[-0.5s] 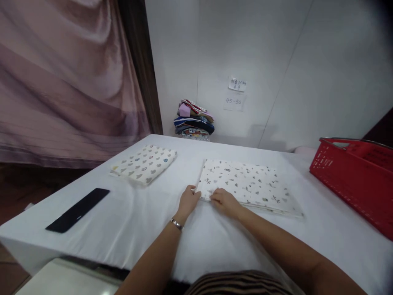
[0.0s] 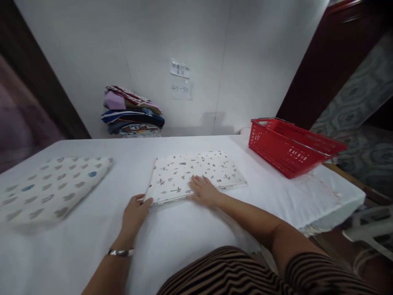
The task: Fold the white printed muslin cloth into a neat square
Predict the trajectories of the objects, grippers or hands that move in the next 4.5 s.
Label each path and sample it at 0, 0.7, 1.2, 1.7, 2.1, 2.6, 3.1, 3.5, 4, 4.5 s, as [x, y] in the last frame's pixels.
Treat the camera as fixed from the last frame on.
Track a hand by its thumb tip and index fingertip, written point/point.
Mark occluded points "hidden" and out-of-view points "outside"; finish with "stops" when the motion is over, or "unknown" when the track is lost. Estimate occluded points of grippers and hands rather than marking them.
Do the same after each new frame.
right hand: [188, 199]/[187, 184] [226, 176]/[228, 169] [220, 167]/[223, 160] [213, 157]/[216, 154] [202, 159]/[204, 153] [163, 166]/[165, 162] [155, 159]/[161, 161] [156, 162]/[160, 162] [159, 163]/[161, 161] [150, 159]/[153, 158]

